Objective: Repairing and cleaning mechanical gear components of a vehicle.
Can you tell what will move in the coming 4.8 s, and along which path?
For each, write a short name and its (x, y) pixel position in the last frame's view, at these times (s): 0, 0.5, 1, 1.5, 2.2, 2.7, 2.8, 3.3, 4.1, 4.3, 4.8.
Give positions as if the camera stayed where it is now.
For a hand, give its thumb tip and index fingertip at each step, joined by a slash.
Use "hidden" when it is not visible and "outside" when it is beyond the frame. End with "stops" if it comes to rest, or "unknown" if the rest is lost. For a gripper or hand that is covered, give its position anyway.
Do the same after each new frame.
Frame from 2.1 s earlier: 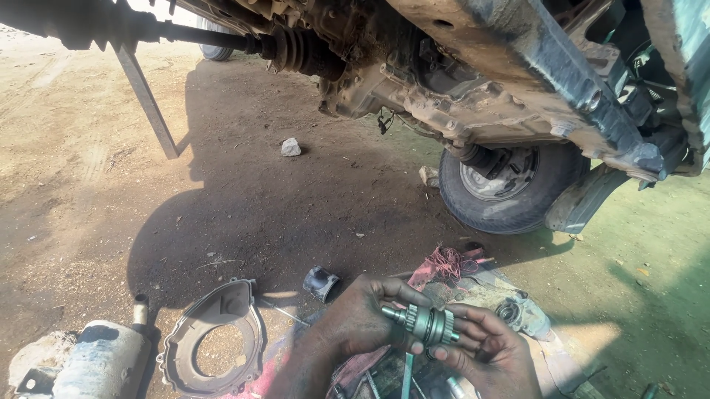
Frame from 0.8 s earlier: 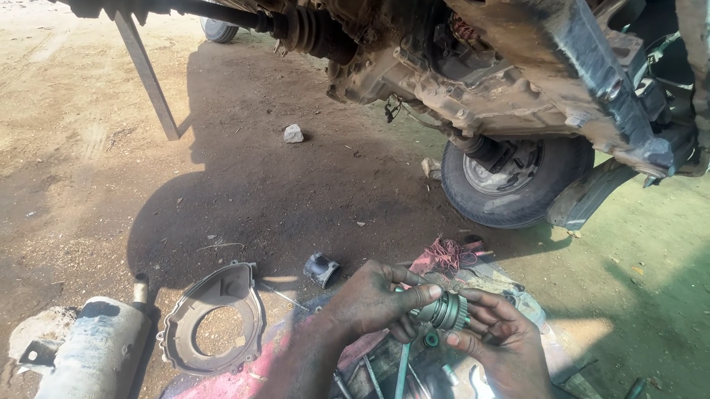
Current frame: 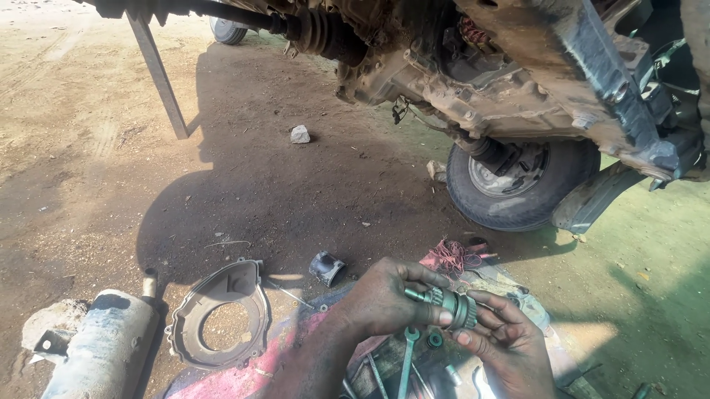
small pinion gear with clutch body: (443, 301) (447, 307) (454, 303) (446, 306) (442, 297) (433, 305) (431, 305) (444, 294) (449, 284) (445, 284) (435, 289)
steel shaft with large gear: (467, 311) (468, 317) (476, 316) (466, 318) (465, 312) (460, 315) (457, 315) (465, 306) (455, 310) (448, 313) (436, 316)
left hand: (451, 322)/(450, 286) (448, 337)/(458, 295) (459, 319)/(444, 287) (448, 330)/(449, 287) (446, 299)/(441, 279) (439, 279)/(432, 287) (435, 274)/(428, 299) (450, 315)/(447, 270) (444, 280)/(450, 259) (436, 276)/(449, 246) (426, 277)/(442, 238)
right hand: (464, 333)/(467, 296) (471, 335)/(469, 298) (467, 341)/(483, 302) (465, 337)/(471, 298) (460, 339)/(477, 303) (457, 342)/(471, 304) (452, 341)/(465, 301) (467, 319)/(467, 292) (471, 311)/(458, 294) (479, 310)/(440, 296) (459, 315)/(435, 293)

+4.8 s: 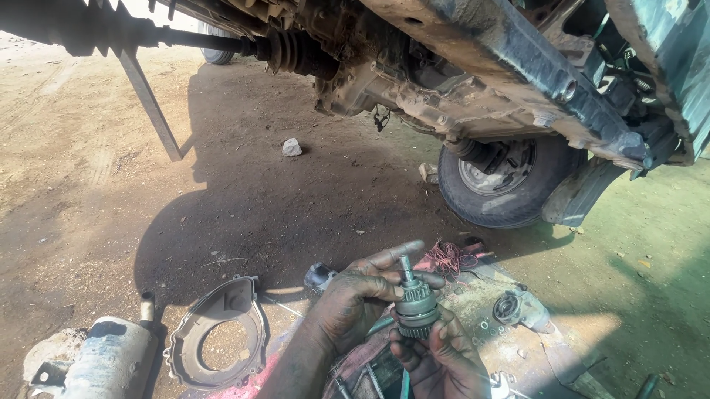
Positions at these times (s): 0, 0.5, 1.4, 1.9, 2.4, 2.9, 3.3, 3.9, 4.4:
small pinion gear with clutch body: (416, 299) (414, 298) (411, 298) (415, 300) (421, 291) (388, 287) (408, 319) (432, 322) (444, 297)
steel shaft with large gear: (418, 327) (417, 326) (426, 329) (428, 327) (433, 317) (369, 296) (377, 327) (405, 319) (360, 305)
left hand: (399, 290)/(419, 246) (399, 289)/(411, 239) (406, 288)/(390, 239) (403, 293)/(404, 241) (438, 328)/(447, 308) (400, 316)/(395, 266) (394, 347)/(406, 272) (420, 334)/(428, 274) (388, 346)/(376, 292)
right hand: (443, 323)/(421, 302) (424, 333)/(428, 306) (417, 339)/(443, 312) (415, 338)/(434, 307) (452, 305)/(417, 303) (450, 290)/(454, 281) (436, 318)/(431, 286) (434, 339)/(424, 300) (463, 308)/(443, 279)

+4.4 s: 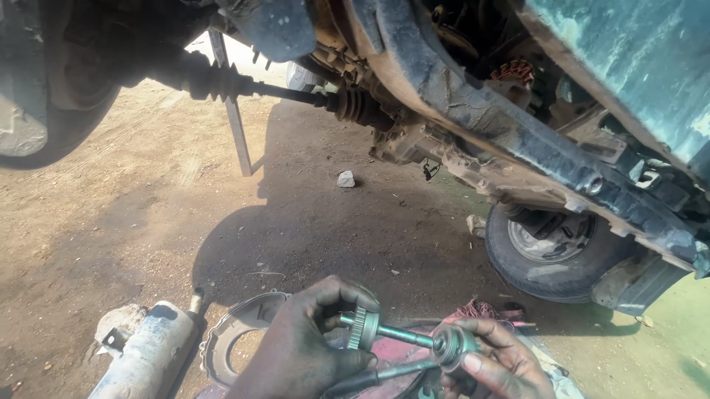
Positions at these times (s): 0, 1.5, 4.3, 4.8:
small pinion gear with clutch body: (454, 347) (404, 374) outside outside
steel shaft with large gear: (364, 329) (347, 363) hidden hidden
left hand: (381, 371)/(381, 322) (358, 390)/(353, 339) unknown
right hand: (469, 361)/(457, 329) (405, 396)/(402, 351) (454, 381)/(450, 367) outside/(456, 398)

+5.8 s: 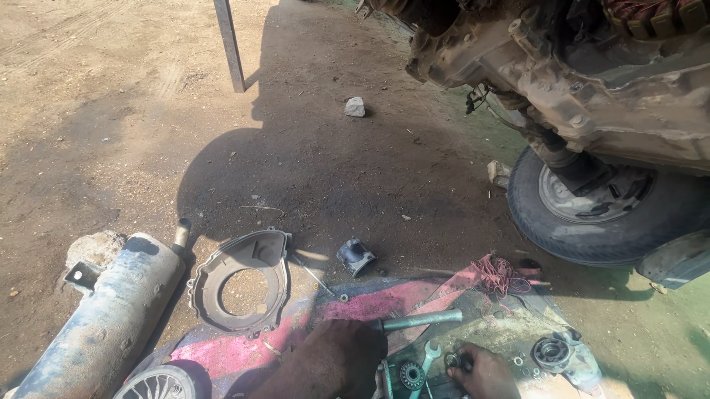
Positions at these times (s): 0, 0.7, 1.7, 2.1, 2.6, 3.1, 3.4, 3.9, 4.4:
small pinion gear with clutch body: (410, 375) (410, 375) (410, 375) (406, 362) (459, 331) (494, 394) (540, 384) (578, 379) (524, 343)
small dark coil spring: (451, 360) (459, 360) (429, 357) (430, 345) (432, 317) (429, 352) (433, 330) (442, 343) (427, 324)
left hand: (355, 383)/(369, 368) (358, 385)/(374, 367) (353, 382)/(368, 368) (357, 378)/(378, 352) (430, 351)/(440, 309) (428, 388)/(456, 342) (436, 378)/(464, 323) (444, 371)/(468, 334) (424, 360)/(445, 312)
right hand: (452, 373)/(460, 352) (464, 366)/(469, 353) (435, 368)/(435, 343) (409, 382)/(406, 349) (457, 359)/(464, 310) (466, 353)/(455, 342) (461, 368)/(472, 334) (482, 348)/(465, 330) (458, 357)/(458, 320)

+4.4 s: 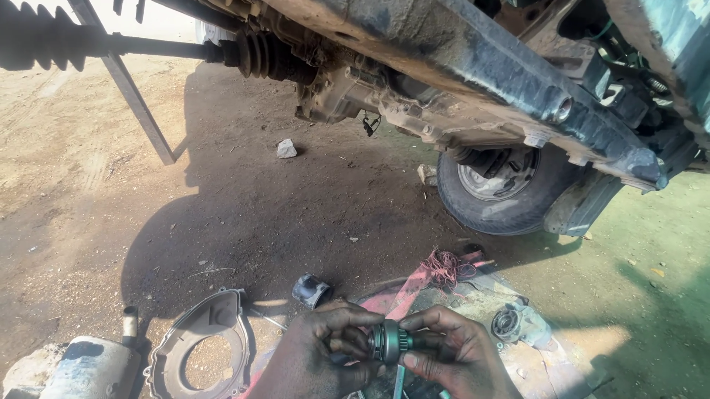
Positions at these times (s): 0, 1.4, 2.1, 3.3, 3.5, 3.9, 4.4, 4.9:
small pinion gear with clutch body: (390, 341) (424, 362) (396, 320) (376, 330) (372, 324) (363, 323) (351, 316) (318, 315)
small dark coil spring: (372, 341) (405, 365) hidden hidden hidden hidden hidden hidden
left hand: (372, 375)/(382, 326) (408, 387)/(414, 351) (394, 352)/(392, 294) (398, 360)/(390, 312) (399, 352)/(388, 306) (394, 342)/(377, 304) (387, 318)/(368, 299) (368, 301)/(353, 298)
right hand: (406, 362)/(401, 328) (436, 308)/(427, 311) (472, 286)/(433, 311) (456, 293)/(446, 297) (442, 310)/(438, 301) (432, 322)/(433, 321) outside outside

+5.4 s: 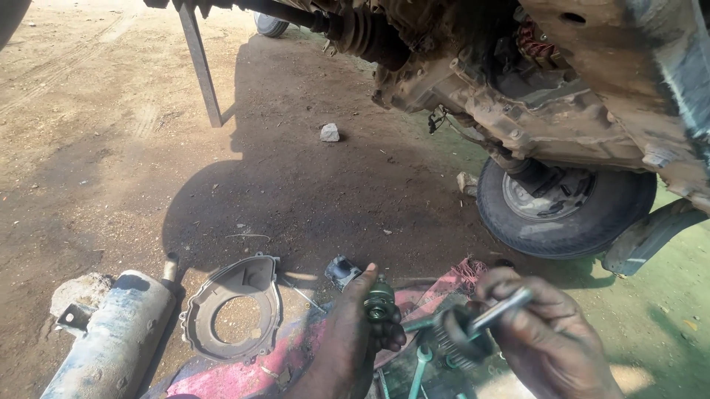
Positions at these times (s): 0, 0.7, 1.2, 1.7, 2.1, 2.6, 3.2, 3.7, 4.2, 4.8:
small pinion gear with clutch body: (378, 301) (382, 272) (407, 292) (422, 319) (424, 315) (424, 317) (427, 317) (427, 319) (427, 316) (420, 316)
steel shaft with large gear: (463, 334) (459, 320) (467, 323) (448, 321) (458, 324) (459, 325) (453, 321) (450, 323) (451, 319) (466, 318)
left hand: (377, 268)/(384, 292) (372, 263)/(374, 262) (410, 293)/(400, 270) (428, 343)/(425, 305) (432, 343)/(422, 308) (438, 337)/(426, 305) (435, 333)/(427, 305) (440, 338)/(432, 306) (440, 342)/(435, 306) (421, 299)/(419, 301)
right hand: (473, 319)/(461, 299) (424, 338)/(429, 294) (447, 350)/(445, 301) (451, 346)/(439, 295) (457, 352)/(448, 304) (458, 351)/(451, 304) (458, 331)/(446, 303) (456, 329)/(445, 302) (458, 321)/(443, 302) (471, 348)/(465, 307)

